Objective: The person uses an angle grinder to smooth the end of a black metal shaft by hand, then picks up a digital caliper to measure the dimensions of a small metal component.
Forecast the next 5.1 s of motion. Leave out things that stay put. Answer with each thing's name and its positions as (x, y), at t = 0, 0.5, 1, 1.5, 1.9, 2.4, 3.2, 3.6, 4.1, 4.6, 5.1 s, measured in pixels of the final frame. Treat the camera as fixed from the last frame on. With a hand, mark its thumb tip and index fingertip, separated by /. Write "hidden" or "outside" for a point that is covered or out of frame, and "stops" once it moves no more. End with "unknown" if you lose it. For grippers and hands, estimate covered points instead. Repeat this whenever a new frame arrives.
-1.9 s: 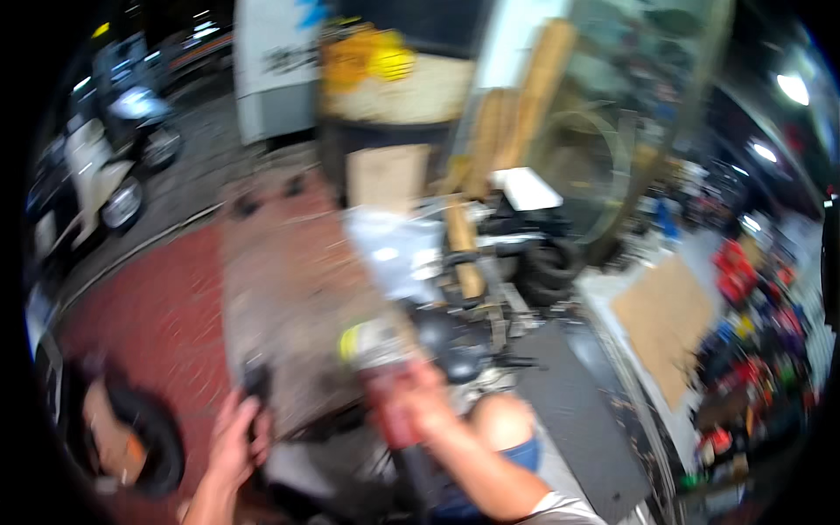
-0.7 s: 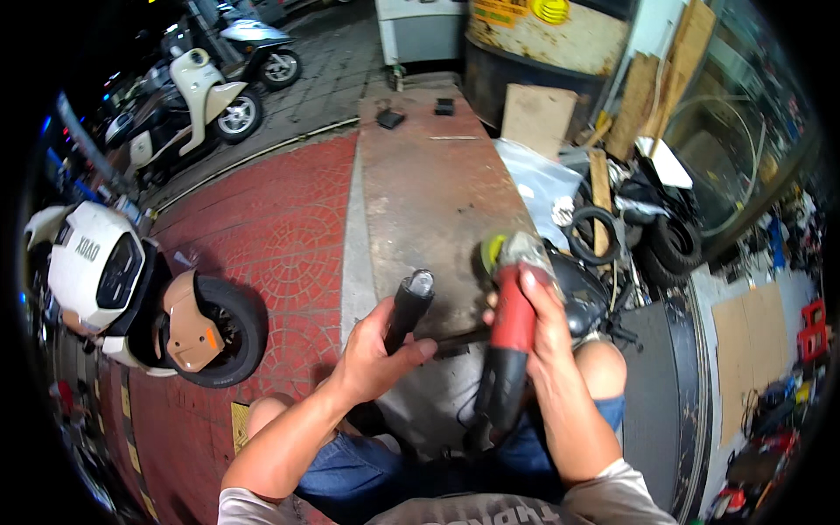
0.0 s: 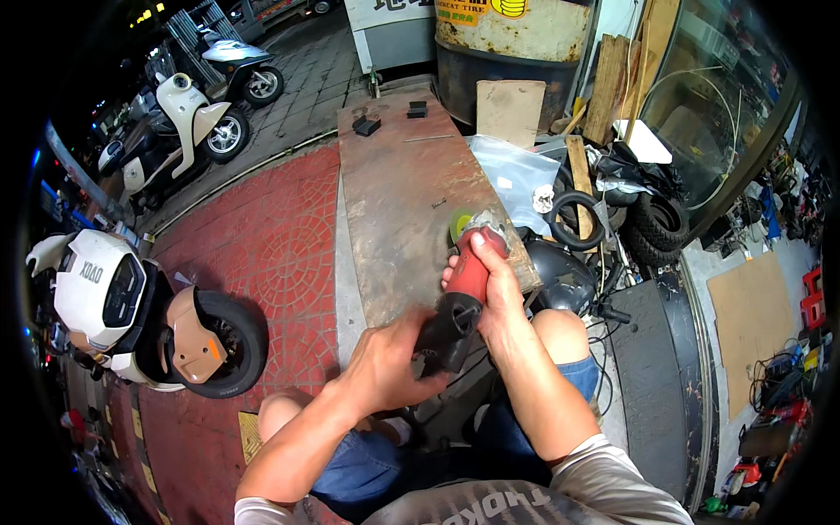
red and black angle grinder: (470, 273) (445, 235) (434, 243) (460, 239) stops
black metal shaft with silver eyelet end: (430, 339) (401, 253) (368, 259) (338, 256) (352, 267) (399, 260) (391, 212) (400, 227) (431, 246) (431, 253) (427, 257)
silver caliper: hidden hidden hidden (552, 369) (576, 332) (639, 289) hidden hidden (506, 242) (505, 211) (478, 225)
left hand: (447, 376)/(437, 311) (427, 291)/(406, 256) (373, 284)/(362, 251) (337, 246)/(343, 248) (343, 251)/(357, 241) (391, 254)/(411, 250) (380, 225)/(392, 256) (388, 227)/(405, 245) (437, 257)/(442, 255) (448, 269)/(430, 250) (448, 266)/(424, 246)
right hand: (478, 235)/(463, 243) (473, 208)/(453, 208) (591, 286)/(576, 281) (549, 385)/(559, 387) (556, 388)/(566, 390) (623, 320)/(627, 317) (521, 268)/(520, 250) (513, 278)/(512, 268) (516, 264)/(534, 243) (511, 240)/(522, 229) (482, 258)/(508, 250)

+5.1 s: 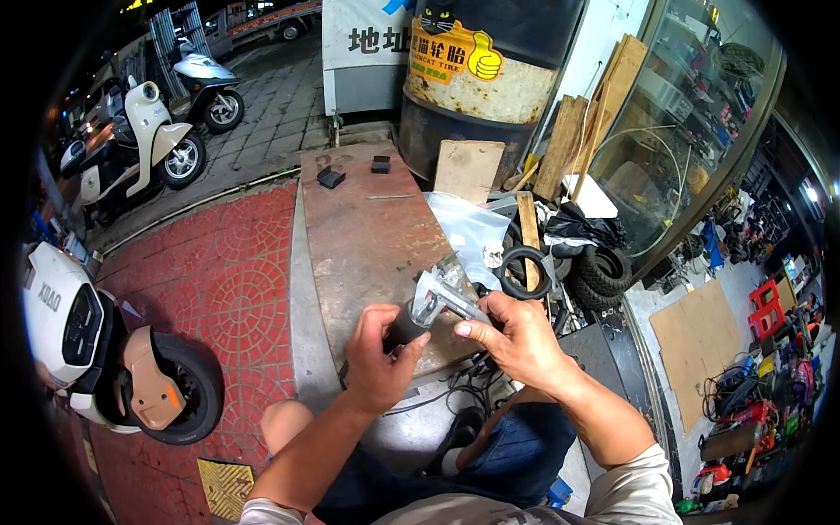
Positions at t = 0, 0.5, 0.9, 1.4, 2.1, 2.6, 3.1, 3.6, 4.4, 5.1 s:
black metal shaft with silver eyelet end: (406, 328) (413, 350) (424, 364) (424, 364) (428, 363) (431, 360) (427, 363) (424, 363) (428, 361) (433, 345)
silver caliper: (453, 299) (442, 323) (454, 339) (456, 343) (461, 345) (467, 334) (466, 336) (463, 341) (465, 344) (474, 320)
left hand: (425, 336)/(404, 318) (436, 352)/(424, 323) (453, 357)/(437, 334) (447, 356)/(439, 334) (456, 360)/(439, 334) (456, 362)/(445, 334) (452, 359)/(442, 341) (450, 363)/(443, 336) (453, 359)/(446, 337) (456, 355)/(438, 332)
right hand: (458, 330)/(478, 320) (456, 353)/(494, 333) (469, 367)/(508, 346) (470, 369)/(509, 349) (476, 369)/(513, 352) (482, 363)/(517, 347) (483, 364)/(518, 348) (477, 372)/(517, 352) (477, 374)/(520, 355) (484, 345)/(508, 334)

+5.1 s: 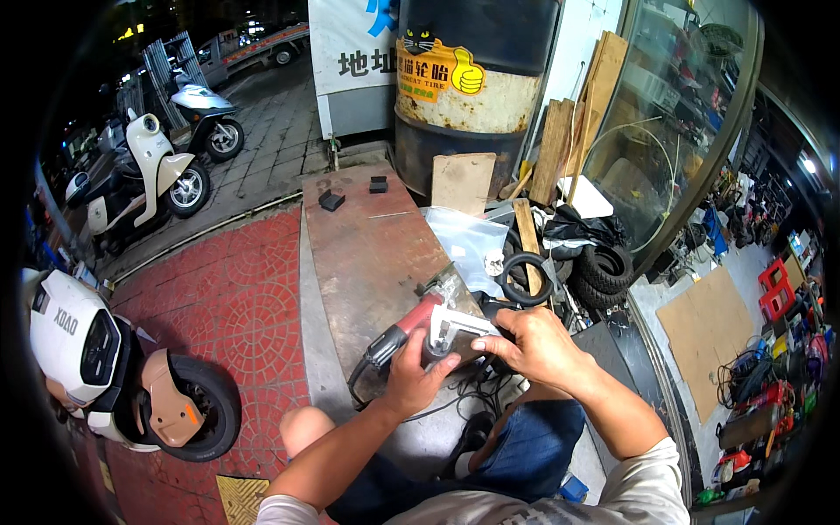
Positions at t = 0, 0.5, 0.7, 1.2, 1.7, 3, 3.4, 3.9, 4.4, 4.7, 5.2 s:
black metal shaft with silver eyelet end: (433, 350) (422, 352) (423, 352) (426, 353) (424, 373) (430, 371) (431, 371) (430, 370) (427, 375) stops
silver caliper: (467, 324) (452, 322) (452, 320) (451, 329) (452, 344) (458, 346) (457, 345) (458, 341) (456, 351) (458, 357) (458, 359)
left hand: (455, 359)/(437, 339) (443, 360)/(422, 338) (442, 359)/(422, 336) (446, 360)/(429, 339) (443, 374)/(428, 352) (448, 375)/(431, 362) (450, 372)/(431, 361) (449, 374)/(433, 359) (446, 377)/(432, 358) (444, 378)/(432, 361) (444, 383)/(428, 360)
right hand: (477, 346)/(501, 335) (463, 344)/(483, 331) (466, 340)/(488, 332) (466, 349)/(490, 340) (463, 367)/(497, 353) (465, 371)/(503, 357) (468, 368)/(501, 354) (470, 364)/(502, 351) (466, 375)/(502, 358) (468, 381)/(506, 364) (469, 381)/(505, 366)

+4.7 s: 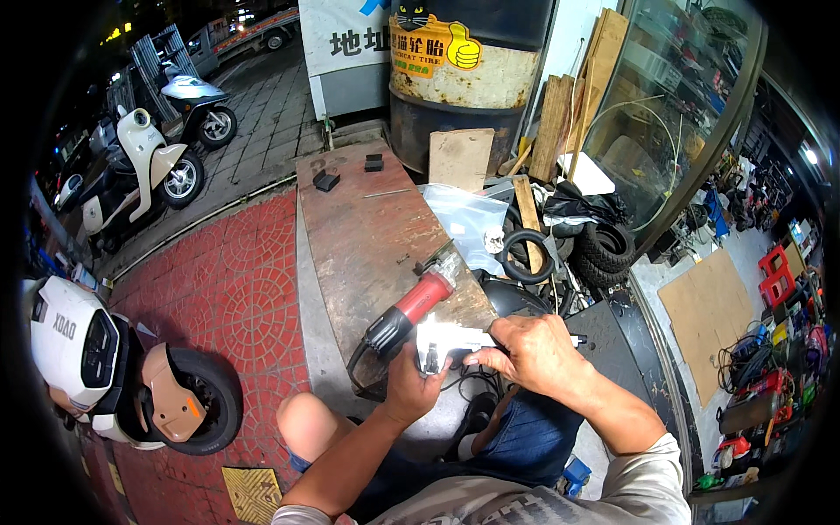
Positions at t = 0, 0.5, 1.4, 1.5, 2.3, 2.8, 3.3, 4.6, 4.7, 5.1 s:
red and black angle grinder: (421, 298) (421, 298) (421, 298) (421, 298) (421, 298) (421, 298) (421, 298) (432, 290) (435, 294) (444, 298)
black metal shaft with silver eyelet end: (429, 362) (428, 364) (429, 335) (429, 332) (451, 298) (461, 304) (494, 334) (391, 288) (393, 293) (418, 301)
silver caliper: (459, 339) (459, 341) (460, 309) (460, 308) (485, 280) (501, 267) (576, 333) hidden hidden hidden
left hand: (445, 361)/(432, 343) (445, 366)/(429, 342) (444, 341)/(430, 324) (444, 338)/(428, 322) (463, 313)/(444, 282) (472, 316)/(457, 296) (489, 348)/(485, 320) (401, 327)/(388, 299) (408, 325)/(395, 298) (444, 327)/(427, 322)
right hand: (470, 365)/(509, 346) (472, 365)/(508, 348) (466, 334)/(503, 321) (467, 332)/(503, 319) (487, 295)/(517, 297) (506, 283)/(524, 289) (575, 345)/(581, 356) (434, 294)/(418, 296) (439, 291)/(418, 292) (452, 262)/(436, 269)

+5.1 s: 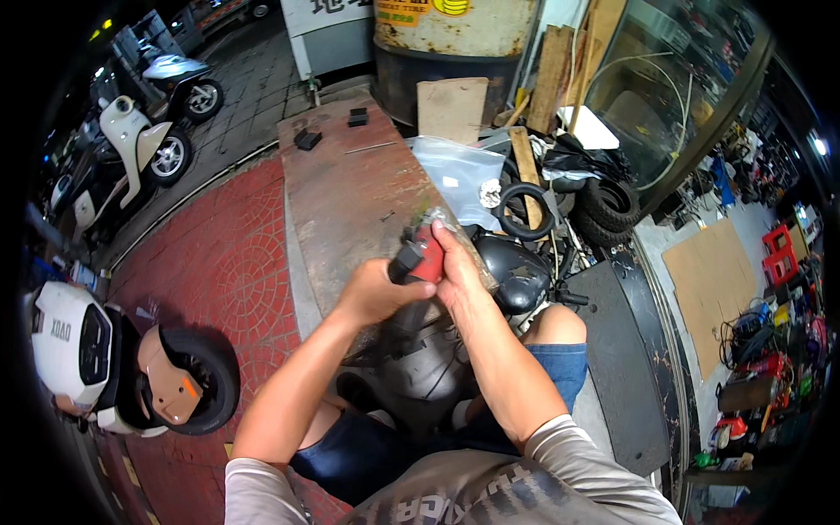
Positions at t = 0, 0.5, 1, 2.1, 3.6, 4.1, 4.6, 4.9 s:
red and black angle grinder: (425, 260) (436, 270) (475, 282) (495, 287) (345, 361) (351, 362) (343, 365) (340, 364)
black metal shaft with silver eyelet end: (403, 262) (399, 301) (335, 250) (366, 279) (324, 349) stops
left hand: (431, 290)/(414, 285) (423, 341)/(406, 298) (361, 249)/(349, 232) (377, 289)/(363, 273) (339, 354)/(327, 335) stops
right hand: (441, 218)/(425, 227) (464, 215)/(444, 231) (499, 229)/(485, 239) (493, 252)/(523, 211) (371, 352)/(370, 291) (374, 353)/(374, 293) (370, 355)/(366, 299) (368, 357)/(364, 301)

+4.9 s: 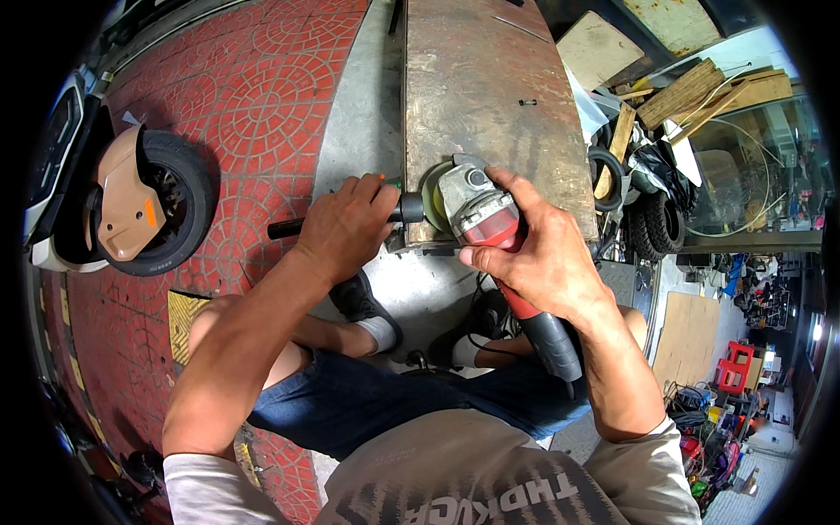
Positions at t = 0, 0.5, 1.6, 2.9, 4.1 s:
right hand: (472, 257)/(492, 181) (492, 252)/(518, 180) (474, 263)/(497, 185) (475, 263)/(499, 183) (482, 262)/(509, 187)

